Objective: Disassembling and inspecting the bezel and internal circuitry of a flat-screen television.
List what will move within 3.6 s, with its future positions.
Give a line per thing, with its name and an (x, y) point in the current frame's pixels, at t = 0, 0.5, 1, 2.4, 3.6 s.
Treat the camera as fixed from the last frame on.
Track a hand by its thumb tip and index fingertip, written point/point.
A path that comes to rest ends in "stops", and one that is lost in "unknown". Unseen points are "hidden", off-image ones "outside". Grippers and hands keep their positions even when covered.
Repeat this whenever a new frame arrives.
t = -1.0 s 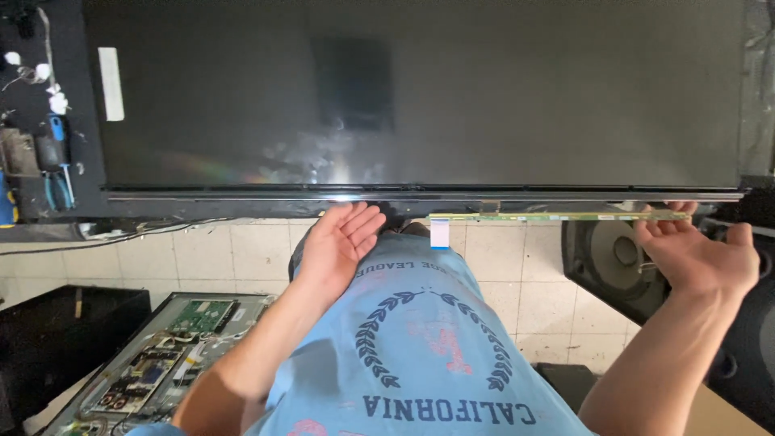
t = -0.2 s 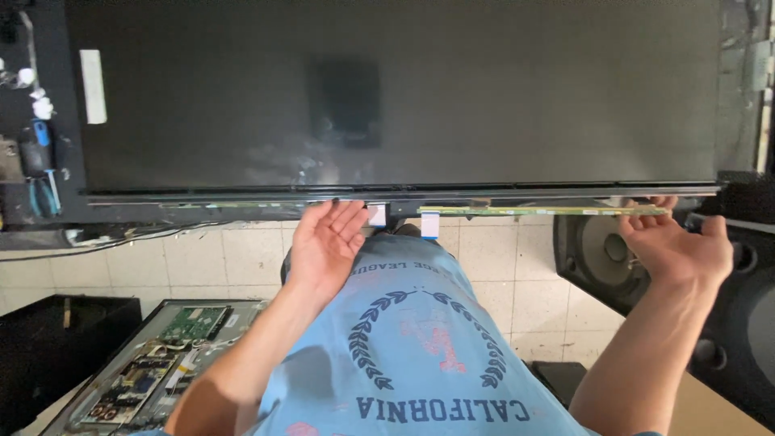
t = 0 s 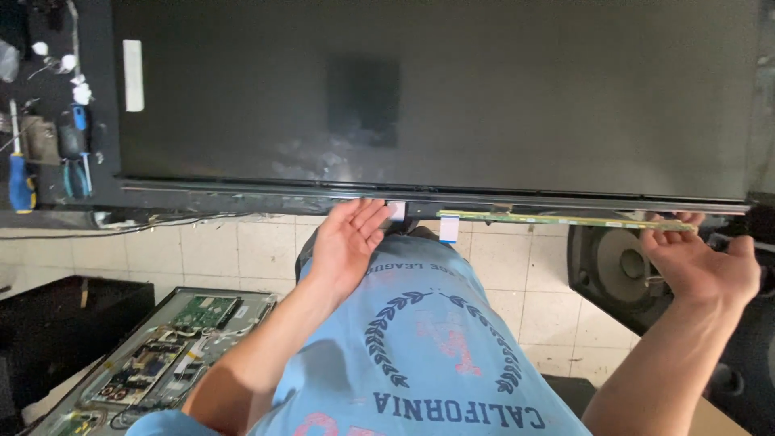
large black TV screen panel: (436, 79) (436, 75) (436, 76) (443, 31) outside
left hand: (359, 203)/(363, 203) (356, 206)/(361, 202) (356, 210)/(365, 202) (340, 217)/(354, 192) (425, 150)/(437, 146)
right hand: (744, 244)/(705, 219) (745, 245)/(702, 222) (753, 245)/(708, 222) (439, 186)/(446, 204) (430, 129)/(430, 104)

